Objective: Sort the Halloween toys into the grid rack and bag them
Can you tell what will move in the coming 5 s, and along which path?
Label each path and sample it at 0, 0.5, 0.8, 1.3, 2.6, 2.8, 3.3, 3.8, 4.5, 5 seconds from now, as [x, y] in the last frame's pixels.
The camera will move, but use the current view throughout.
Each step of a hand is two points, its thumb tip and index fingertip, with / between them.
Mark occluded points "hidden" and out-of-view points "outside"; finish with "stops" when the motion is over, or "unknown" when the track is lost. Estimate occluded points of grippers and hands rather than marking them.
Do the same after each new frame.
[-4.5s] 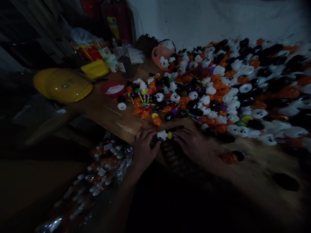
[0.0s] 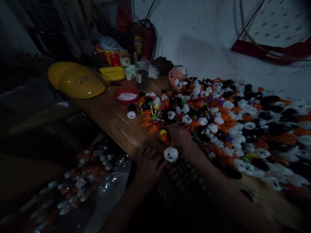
black plastic grid rack: [184, 176] [184, 178] [189, 188] [189, 194] [186, 187] [194, 192] [208, 207] [196, 192] [188, 190] [190, 192]
white ghost toy with yellow collar: [171, 154] [166, 153] [163, 148] [165, 151] [163, 148] [163, 149] [169, 152] [180, 157] [177, 151] [181, 153]
orange pumpkin toy with yellow collar: [164, 138] [163, 124] [177, 147] [179, 147] [181, 146] [187, 146] [201, 146] [195, 140] [178, 146] [181, 147]
left hand: [165, 162]/[164, 158] [165, 162]/[165, 158] [164, 160]/[163, 157] [169, 161]/[167, 153] [167, 159]/[164, 155] [164, 162]/[163, 154] [206, 146]/[201, 136] [185, 135]/[182, 120] [178, 154]/[178, 138] [189, 156]/[191, 141]
right hand: [169, 134]/[165, 130] [174, 129]/[171, 127] [187, 160]/[184, 159] [187, 159]/[185, 155] [189, 160]/[187, 155] [193, 161]/[189, 158] [198, 170]/[194, 170] [192, 159]/[190, 158] [178, 154]/[176, 150] [178, 156]/[173, 153]

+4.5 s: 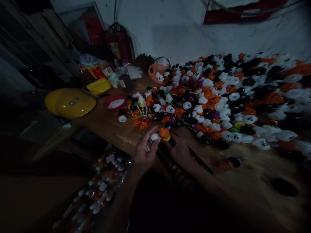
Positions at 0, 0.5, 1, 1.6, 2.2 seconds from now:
black plastic grid rack: [177, 167] [179, 168] [178, 162] [180, 158] [180, 160]
left hand: [158, 140]/[157, 127] [170, 139]/[169, 126] [166, 138]/[165, 127] [162, 138]/[161, 126] [164, 138]/[161, 124]
right hand: [165, 141]/[163, 137] [165, 142]/[161, 141] [163, 142]/[159, 140] [183, 117]/[178, 116] [181, 118]/[176, 120]

